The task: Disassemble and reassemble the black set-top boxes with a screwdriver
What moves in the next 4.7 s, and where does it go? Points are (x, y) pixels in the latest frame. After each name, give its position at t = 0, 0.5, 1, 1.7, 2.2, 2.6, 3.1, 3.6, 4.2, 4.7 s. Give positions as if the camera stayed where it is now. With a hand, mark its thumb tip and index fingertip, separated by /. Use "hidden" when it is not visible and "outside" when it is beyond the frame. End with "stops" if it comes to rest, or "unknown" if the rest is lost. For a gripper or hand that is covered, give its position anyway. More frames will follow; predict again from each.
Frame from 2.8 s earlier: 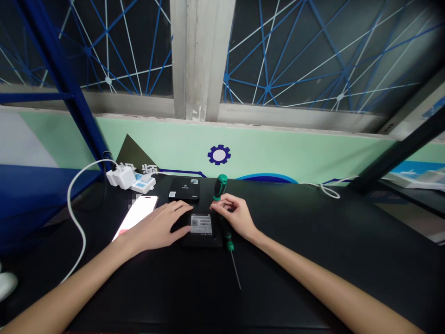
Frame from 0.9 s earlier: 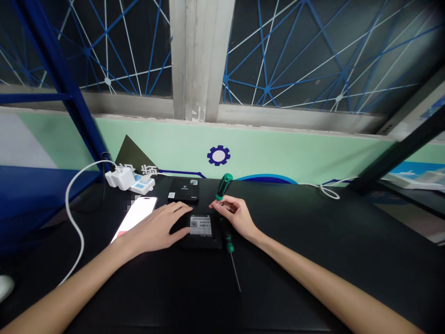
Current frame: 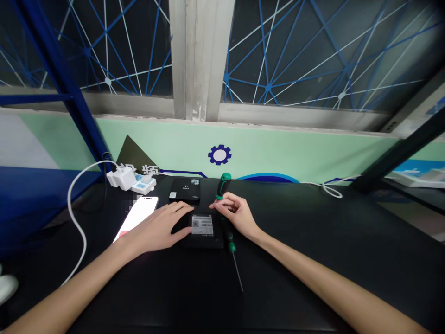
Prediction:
green and black screwdriver: (220, 193) (222, 195) (228, 195) (220, 193) (223, 193) (223, 193) (222, 192) (226, 191) (235, 201) (230, 204)

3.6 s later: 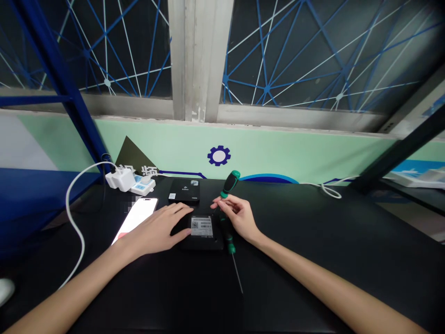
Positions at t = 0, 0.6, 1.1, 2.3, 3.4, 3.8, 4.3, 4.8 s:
green and black screwdriver: (225, 192) (235, 202) (229, 205) (225, 212) (228, 207) (229, 207) (232, 207) (243, 209)
black set-top box with white barcode label: (202, 231) (202, 231) (202, 231) (201, 232) (198, 239) (198, 243) (198, 240) (199, 237)
left hand: (191, 229)/(195, 211) (190, 229)/(195, 210) (190, 229)/(195, 211) (188, 228)/(195, 209) (188, 221)/(186, 218) stops
right hand: (218, 201)/(215, 204) (219, 200)/(217, 207) (214, 205)/(214, 207) (213, 209)/(208, 212) (218, 200)/(215, 208) (217, 201)/(214, 210) (220, 200)/(217, 211) (234, 196)/(231, 216)

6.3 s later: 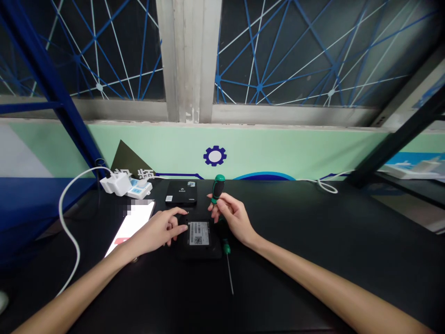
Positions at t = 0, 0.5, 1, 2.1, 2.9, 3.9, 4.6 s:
right hand: (217, 200)/(208, 198) (209, 209)/(213, 203) (210, 209)/(219, 211) (209, 209)/(218, 210) (210, 207)/(213, 212) stops

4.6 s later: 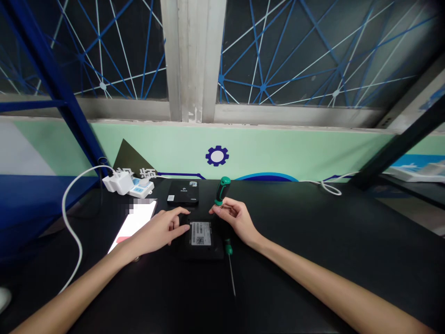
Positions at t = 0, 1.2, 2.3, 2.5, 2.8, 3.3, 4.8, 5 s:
green and black screwdriver: (220, 199) (219, 198) (219, 200) (220, 200) (220, 198) (219, 199) (233, 202) (230, 204)
right hand: (214, 209)/(217, 213) (213, 209)/(217, 211) (213, 211)/(213, 212) (214, 210)/(212, 212) (214, 209)/(212, 209) (213, 209)/(220, 213) (219, 203)/(217, 202) (216, 205)/(215, 205)

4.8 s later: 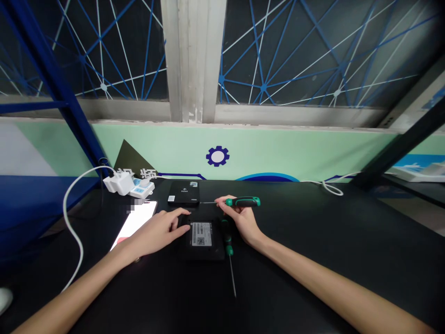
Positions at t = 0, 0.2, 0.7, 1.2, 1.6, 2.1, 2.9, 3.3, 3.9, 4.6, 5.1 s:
green and black screwdriver: (234, 202) (231, 204) (227, 210) (224, 213) (229, 208) (228, 209) (227, 209) (229, 208) (238, 211) (238, 209) (217, 211)
black set-top box with white barcode label: (202, 238) (202, 238) (202, 238) (202, 238) (202, 238) (200, 246) (198, 252) (195, 248) (198, 244) stops
left hand: (189, 226)/(190, 215) (189, 225)/(191, 215) (189, 226)/(190, 214) (189, 226)/(193, 214) (189, 225)/(191, 216) (189, 228)/(174, 231) (185, 237)/(163, 248) (185, 229)/(165, 251) (189, 226)/(168, 254) (191, 225)/(169, 250) (189, 224)/(169, 250)
right hand: (220, 204)/(218, 203) (217, 205)/(216, 205) (218, 204)/(213, 211) (213, 210)/(211, 216) (220, 203)/(216, 210) (219, 202)/(215, 210) (218, 202)/(215, 210) (221, 200)/(217, 205) (231, 198)/(232, 212) (227, 197)/(235, 211) (208, 222)/(212, 217)

